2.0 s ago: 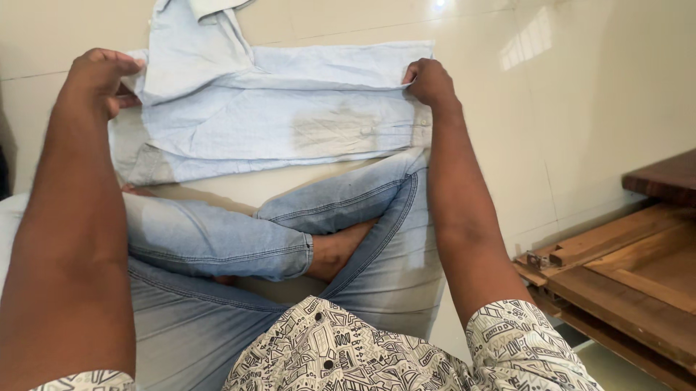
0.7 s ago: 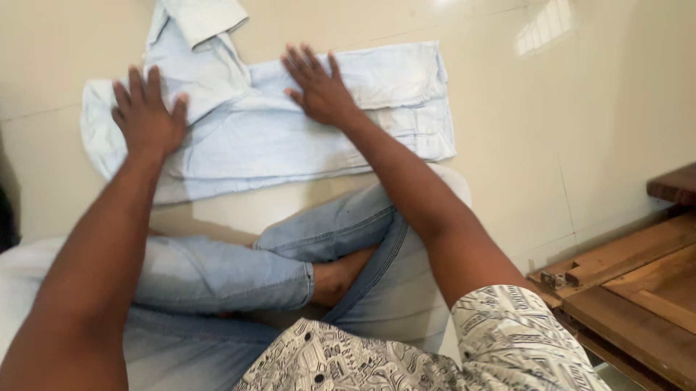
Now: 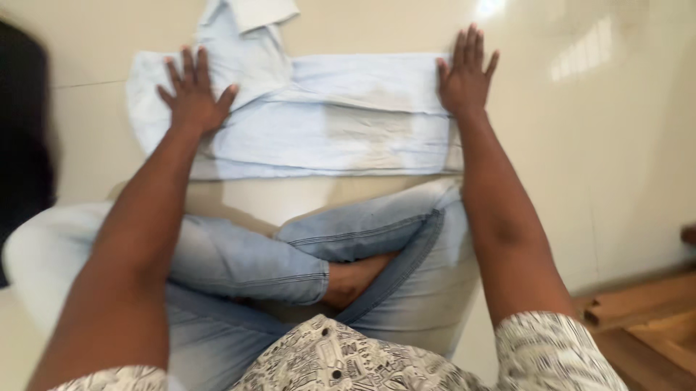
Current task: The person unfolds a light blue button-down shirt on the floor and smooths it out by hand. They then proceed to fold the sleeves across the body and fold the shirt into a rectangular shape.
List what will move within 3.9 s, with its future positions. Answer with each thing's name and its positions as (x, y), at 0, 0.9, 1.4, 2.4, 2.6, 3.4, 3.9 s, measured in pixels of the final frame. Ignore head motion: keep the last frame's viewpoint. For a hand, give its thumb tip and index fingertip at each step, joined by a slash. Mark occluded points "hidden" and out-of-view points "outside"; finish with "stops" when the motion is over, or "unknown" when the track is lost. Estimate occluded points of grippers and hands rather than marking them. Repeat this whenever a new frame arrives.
light blue button-down shirt: (291, 114) (299, 119) (293, 106) (302, 113) (314, 124) (295, 118) (299, 114)
left hand: (235, 90)/(200, 51) (199, 58)/(175, 28) (227, 13)/(228, 14) (318, 89)/(324, 76) (294, 104)/(296, 99) (193, 84)/(186, 85) (180, 63)/(166, 49)
right hand: (441, 59)/(465, 31) (341, 130)/(348, 102) (327, 110)/(334, 91) (312, 104)/(339, 47) (350, 93)/(350, 78) (488, 76)/(484, 78) (457, 64)/(472, 70)

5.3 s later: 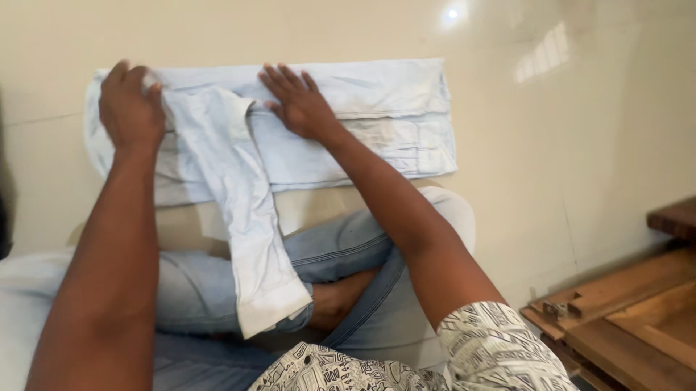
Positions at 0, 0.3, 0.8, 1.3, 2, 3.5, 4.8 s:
light blue button-down shirt: (266, 133) (267, 124) (272, 127) (253, 169) (253, 189) (262, 155) (262, 129)
left hand: (159, 93)/(140, 73) (173, 94)/(134, 65) (165, 85)/(127, 60) (240, 161)/(215, 122) (221, 168)/(214, 154) (234, 141)/(232, 127) (158, 112)/(174, 93)
right hand: (273, 105)/(266, 74) (375, 78)/(384, 47) (369, 80)/(373, 75) (303, 354)/(259, 305) (355, 218)/(343, 205) (372, 71)/(371, 58) (431, 74)/(441, 67)

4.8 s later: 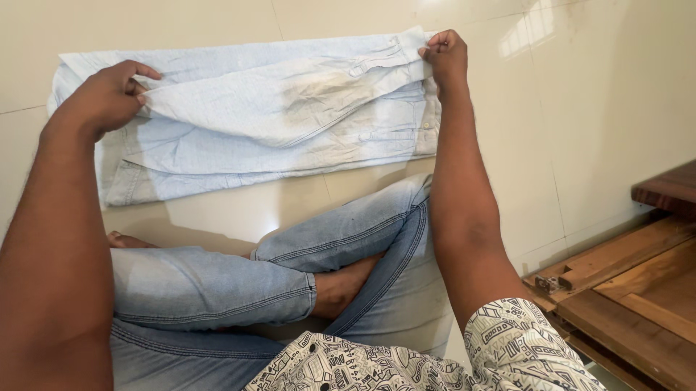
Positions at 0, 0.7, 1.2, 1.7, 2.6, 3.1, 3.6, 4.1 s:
left hand: (143, 100)/(157, 79) (282, 122)/(268, 81) (305, 126)/(280, 78) (314, 117)/(286, 69) (185, 74)/(139, 38) (262, 93)/(225, 54) (289, 112)/(264, 73) (286, 109)/(259, 68)
right hand: (421, 52)/(431, 44) (400, 52)/(412, 29) (375, 53)/(397, 24) (356, 61)/(383, 29) (288, 92)/(299, 45) (287, 93)/(298, 46) (379, 60)/(399, 32) (433, 72)/(432, 74)

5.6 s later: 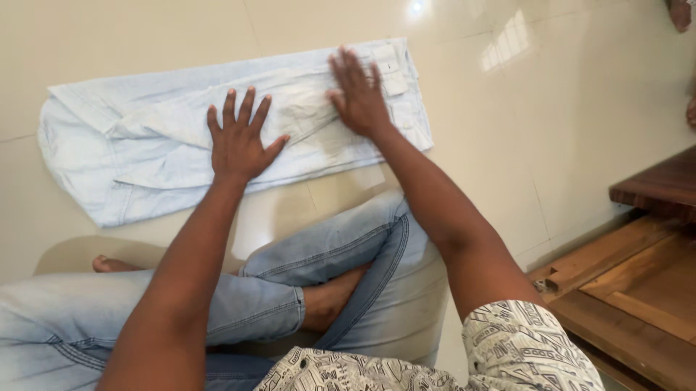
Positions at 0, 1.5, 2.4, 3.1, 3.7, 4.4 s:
light blue button-down shirt: (237, 128) (237, 128) (237, 147) (241, 147) (192, 170) (186, 163)
left hand: (285, 139)/(265, 99) (277, 106)/(254, 73) (234, 144)/(203, 112) (279, 161)/(254, 127) (222, 132)/(263, 119) (228, 132)/(237, 127)
right hand: (328, 96)/(334, 60) (313, 101)/(316, 66) (402, 94)/(412, 88) (394, 116)/(415, 96) (286, 120)/(296, 96) (278, 146)/(277, 115)

